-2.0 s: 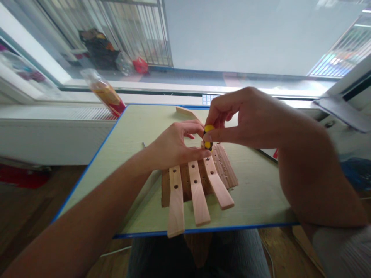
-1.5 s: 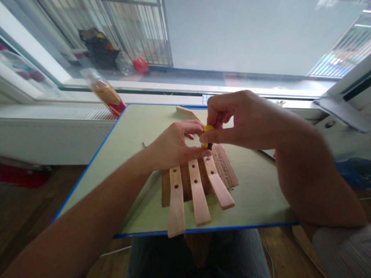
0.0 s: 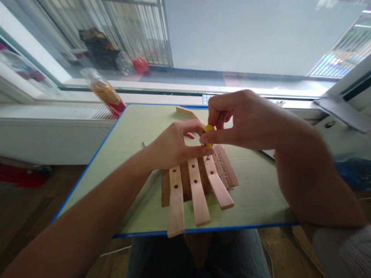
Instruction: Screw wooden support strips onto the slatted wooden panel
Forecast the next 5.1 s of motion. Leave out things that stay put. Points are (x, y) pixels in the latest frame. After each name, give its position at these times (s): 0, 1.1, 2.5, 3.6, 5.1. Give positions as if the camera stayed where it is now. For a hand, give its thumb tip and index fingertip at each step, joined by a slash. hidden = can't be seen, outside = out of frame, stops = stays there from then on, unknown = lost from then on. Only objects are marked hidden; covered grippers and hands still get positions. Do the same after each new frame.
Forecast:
right hand: (204, 137)/(217, 133) (207, 133)/(212, 136) (202, 132)/(218, 129) (214, 134)/(210, 136) (214, 134)/(206, 138)

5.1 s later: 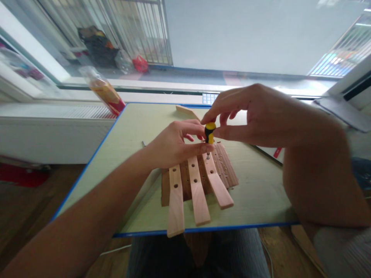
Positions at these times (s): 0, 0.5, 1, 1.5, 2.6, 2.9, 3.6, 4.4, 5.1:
right hand: (215, 133)/(206, 136) (216, 131)/(213, 134) (209, 134)/(221, 133) (207, 131)/(214, 130) (208, 133)/(223, 132) (207, 132)/(223, 131) (216, 134)/(212, 140) (207, 133)/(222, 132) (205, 135)/(218, 131)

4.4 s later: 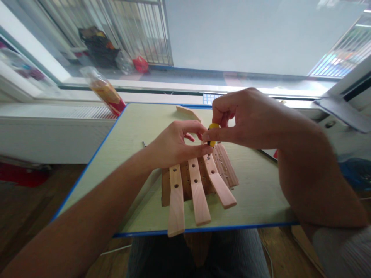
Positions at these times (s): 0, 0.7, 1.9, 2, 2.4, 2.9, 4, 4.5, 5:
right hand: (207, 134)/(222, 132) (205, 136)/(218, 132) (210, 134)/(222, 133) (209, 134)/(223, 132) (207, 133)/(227, 131) (216, 134)/(211, 136) (215, 136)/(207, 134) (216, 134)/(217, 136) (207, 136)/(224, 134)

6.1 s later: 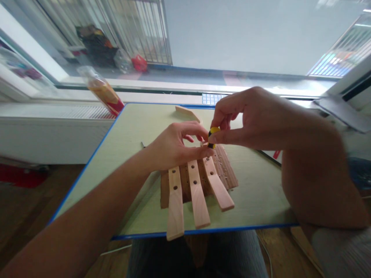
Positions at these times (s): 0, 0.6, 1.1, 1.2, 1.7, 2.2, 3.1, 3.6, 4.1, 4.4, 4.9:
yellow and black screwdriver: (213, 138) (213, 135) (210, 130) (210, 130) (216, 127) (211, 128) (216, 130) (213, 132) stops
left hand: (215, 154)/(213, 144) (214, 151)/(212, 147) (213, 146)/(216, 142) (213, 146)/(217, 141) (216, 147)/(216, 141) (213, 145)/(216, 140) (214, 149)/(215, 143) stops
right hand: (210, 139)/(218, 138) (210, 136)/(224, 134) (211, 137)/(206, 130) (215, 133)/(205, 132) (214, 134)/(219, 132) (211, 136)/(206, 128) (212, 133)/(221, 133) (210, 138)/(211, 134) (210, 137)/(217, 135) (208, 135)/(225, 134) (210, 139)/(212, 136)

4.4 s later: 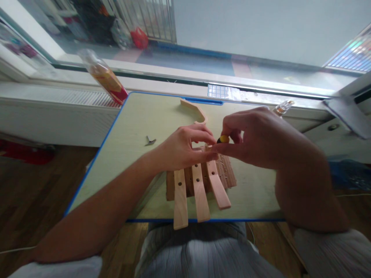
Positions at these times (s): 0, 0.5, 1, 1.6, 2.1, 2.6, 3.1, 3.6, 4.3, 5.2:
yellow and black screwdriver: (222, 141) (221, 143) (223, 143) (219, 144) (221, 150) (219, 145) (222, 149) (220, 150) (225, 148) (224, 145)
left hand: (219, 158)/(219, 151) (218, 157)/(221, 151) (213, 155)/(219, 150) (208, 152)/(216, 151) (210, 153)/(219, 148) (209, 154)/(218, 150) (208, 153)/(218, 148) (208, 153)/(218, 149) (210, 153)/(219, 149) (211, 154)/(220, 147)
right hand: (216, 145)/(231, 145) (217, 150)/(219, 145) (216, 149)/(230, 148) (210, 146)/(229, 147) (227, 151)/(225, 154) (207, 146)/(233, 148) (216, 156)/(216, 154) (217, 156)/(229, 152) (219, 157)/(228, 153) (213, 152)/(224, 151)

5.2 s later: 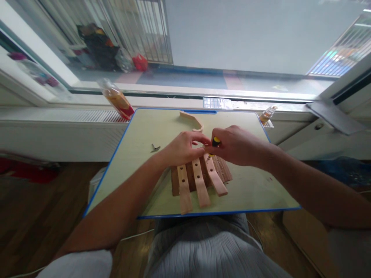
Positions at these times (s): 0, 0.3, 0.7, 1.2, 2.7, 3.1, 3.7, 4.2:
yellow and black screwdriver: (216, 143) (220, 142) (236, 135) (236, 138) (237, 139) (237, 139) (239, 145) (229, 153)
small metal screw: hidden hidden hidden (159, 148) (208, 170) (213, 168) stops
left hand: (206, 151)/(214, 146) (202, 144)/(211, 142) (159, 145)/(160, 143) (155, 151)/(153, 153) (205, 173)/(209, 173) (210, 171)/(212, 172) (212, 172)/(216, 170) (212, 171)/(212, 174)
right hand: (207, 148)/(216, 148) (208, 148)/(217, 147) (229, 129)/(235, 136) (228, 134)/(232, 140) (228, 135)/(233, 141) (229, 136)/(233, 142) (227, 144)/(234, 147) (217, 158)/(225, 158)

